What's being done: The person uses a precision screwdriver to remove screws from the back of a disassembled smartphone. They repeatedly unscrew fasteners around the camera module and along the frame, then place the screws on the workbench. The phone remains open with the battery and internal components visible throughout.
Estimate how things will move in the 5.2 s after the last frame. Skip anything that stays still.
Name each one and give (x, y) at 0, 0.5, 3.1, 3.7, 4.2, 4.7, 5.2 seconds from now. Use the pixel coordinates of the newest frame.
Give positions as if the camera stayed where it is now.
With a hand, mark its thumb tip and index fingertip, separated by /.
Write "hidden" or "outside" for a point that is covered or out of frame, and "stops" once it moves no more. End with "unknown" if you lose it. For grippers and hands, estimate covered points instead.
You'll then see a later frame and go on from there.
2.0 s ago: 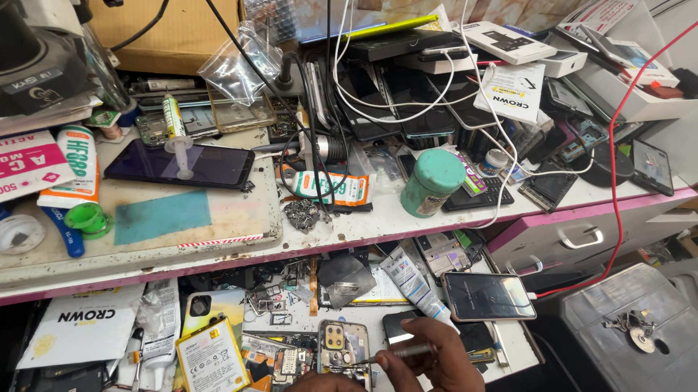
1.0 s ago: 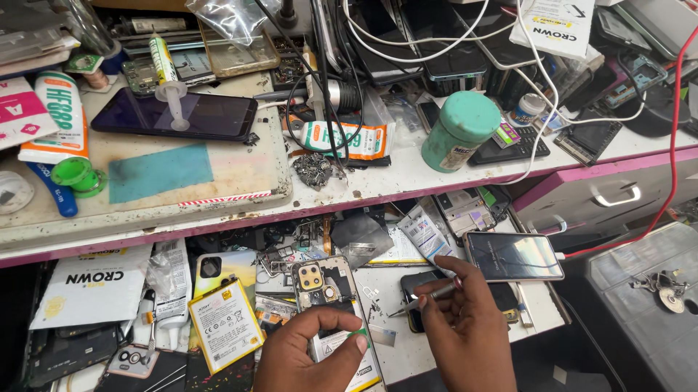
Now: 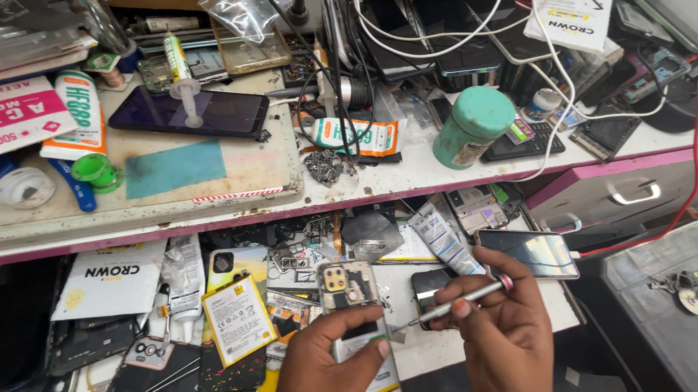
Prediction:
opened smartphone with gold camera module: (359, 332) (370, 334) hidden (362, 343) (365, 345) (373, 358) (395, 382)
silver precision screwdriver with red cap: (455, 305) (458, 308) (431, 309) (463, 307) (462, 305) (476, 309) (487, 312)
left hand: (383, 347)/(383, 312) (398, 352)/(396, 326) (340, 348)/(339, 329) (391, 353)/(389, 338) (395, 350)/(393, 340) (404, 360)/(399, 356) (419, 388)/(416, 384)
right hand: (459, 301)/(479, 253) (470, 304)/(484, 252) (429, 315)/(465, 264) (460, 311)/(498, 260) (452, 313)/(492, 255) (465, 309)/(520, 263) (468, 310)/(556, 281)

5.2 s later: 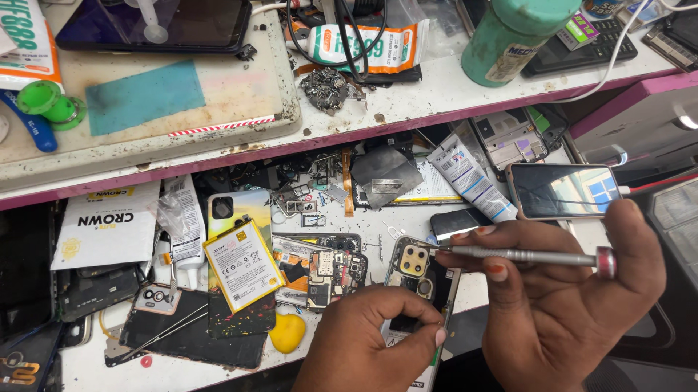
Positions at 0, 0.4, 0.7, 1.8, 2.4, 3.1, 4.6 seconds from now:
opened smartphone with gold camera module: (412, 327) (412, 329) (409, 328) (409, 331) (409, 331) (412, 326) (396, 311)
silver precision screwdriver with red cap: (521, 256) (512, 255) (498, 258) (502, 248) (491, 249) (500, 252) (511, 234)
left hand: (437, 334)/(435, 329) (436, 337)/(431, 331) (431, 340)/(427, 328) (430, 348)/(425, 337) (432, 347)/(427, 339) (432, 340)/(431, 330) (416, 307)/(417, 299)
right hand: (499, 254)/(617, 219) (487, 257)/(583, 216) (470, 262)/(564, 218) (480, 247)/(530, 222) (468, 247)/(523, 214) (498, 227)/(503, 199) (498, 253)/(593, 161)

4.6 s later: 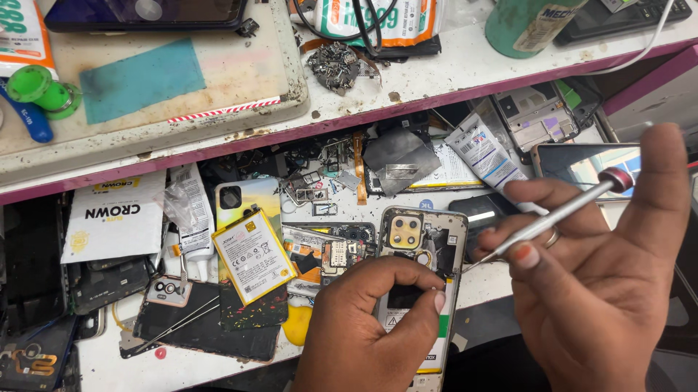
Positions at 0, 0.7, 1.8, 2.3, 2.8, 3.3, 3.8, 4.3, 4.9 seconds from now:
opened smartphone with gold camera module: (416, 305) (413, 305) (429, 316) (429, 316) (425, 313) (422, 317) (418, 317) (417, 318) (385, 292)
silver precision screwdriver with red cap: (545, 222) (529, 236) (535, 251) (522, 242) (513, 240) (514, 237) (507, 236) (500, 237) (493, 221)
left hand: (437, 301)/(438, 292) (439, 301)/(434, 293) (439, 323)/(443, 296) (438, 323)/(442, 296) (435, 320)/(437, 294) (431, 322)/(433, 298) (432, 323)/(431, 299) (429, 321)/(430, 298) (401, 282)/(397, 265)
right hand: (532, 244)/(646, 137) (498, 258)/(608, 151) (493, 262)/(633, 195) (484, 257)/(598, 194) (474, 255)/(571, 193) (504, 236)/(544, 211) (494, 235)/(527, 215) (481, 244)/(514, 212) (483, 226)/(514, 191)

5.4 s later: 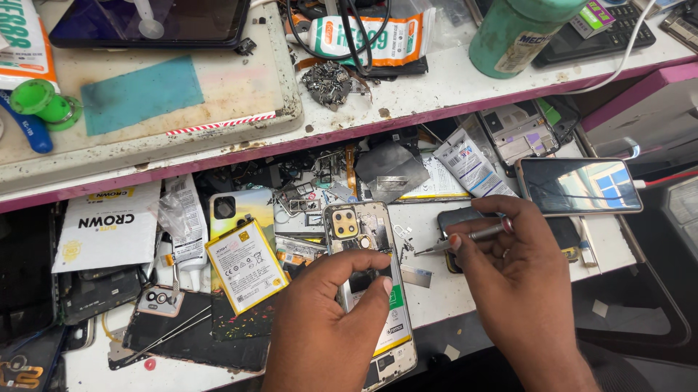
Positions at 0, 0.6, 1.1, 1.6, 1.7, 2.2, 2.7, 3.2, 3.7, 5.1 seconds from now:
opened smartphone with gold camera module: (371, 294) (383, 295) (383, 294) (381, 293) (381, 293) (383, 297) (388, 298) (386, 298) (402, 318) (410, 332)
silver precision screwdriver with red cap: (464, 240) (483, 251) (483, 250) (483, 250) (483, 251) (484, 253) (489, 251) (484, 249) (517, 246) (487, 243)
left hand: (384, 285)/(384, 264) (407, 289)/(403, 260) (406, 290)/(405, 271) (404, 285)/(402, 269) (402, 286)/(401, 270) (401, 288)/(403, 274) (406, 287)/(409, 281) (403, 285)/(405, 282) (418, 315)/(421, 288) (416, 338)/(431, 312)
right hand: (459, 241)/(474, 206) (490, 244)/(511, 196) (491, 244)/(510, 198) (483, 248)/(508, 199) (486, 250)/(511, 200) (477, 243)/(507, 203) (487, 239)/(518, 204) (464, 265)/(514, 188) (488, 253)/(584, 195) (476, 244)/(502, 218)

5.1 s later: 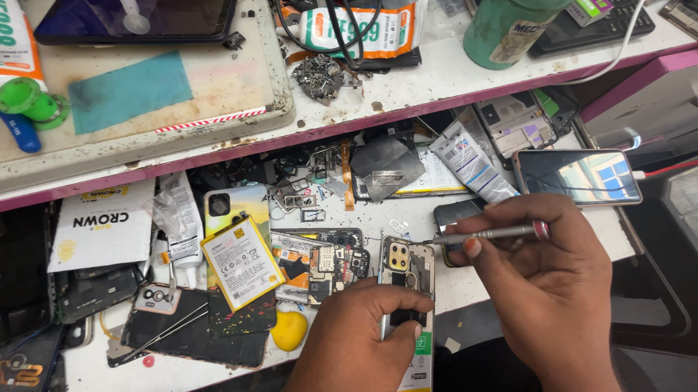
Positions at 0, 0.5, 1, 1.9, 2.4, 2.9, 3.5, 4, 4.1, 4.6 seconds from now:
opened smartphone with gold camera module: (407, 327) (405, 330) (407, 330) (367, 288) (365, 285) (367, 282) stops
silver precision screwdriver with red cap: (482, 236) (481, 241) (477, 239) (466, 232) (458, 233) (477, 228) stops
left hand: (412, 332)/(427, 307) (414, 337)/(428, 312) (416, 337)/(428, 315) (371, 268)/(380, 256) (371, 269)/(378, 255) (372, 269)/(377, 255) (377, 272)/(382, 255) (382, 273)/(387, 252) stops
right hand: (471, 238)/(497, 211) (464, 245)/(490, 223) (461, 247)/(488, 221) (462, 237)/(481, 197) (452, 241)/(468, 200) (471, 234)/(491, 193) (477, 232)/(498, 193) (478, 236)/(493, 191) (476, 238)/(489, 191) (479, 239)/(499, 187)

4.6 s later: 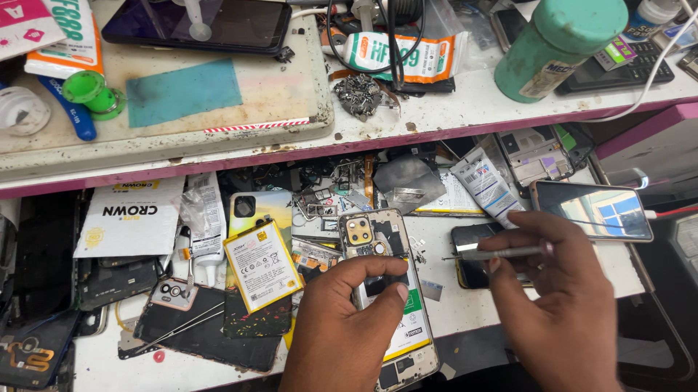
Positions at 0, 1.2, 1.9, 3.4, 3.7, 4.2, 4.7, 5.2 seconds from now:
opened smartphone with gold camera module: (388, 298) (397, 300) (395, 302) (439, 333) (440, 334) (416, 319) stops
silver precision screwdriver with red cap: (498, 254) (511, 274) (504, 276) (511, 273) (511, 271) (524, 278) (518, 280) (516, 279)
left hand: (404, 290)/(408, 267) (424, 300)/(423, 288) (417, 300)/(418, 293) (454, 353)/(456, 346) (452, 352)/(457, 347) (434, 319)/(433, 312) stops
right hand: (496, 264)/(520, 215) (511, 277)/(549, 221) (483, 283)/(543, 212) (486, 276)/(569, 211) (487, 274)/(567, 209) (503, 277)/(600, 206) (496, 279)/(581, 208) (496, 281)/(576, 211)

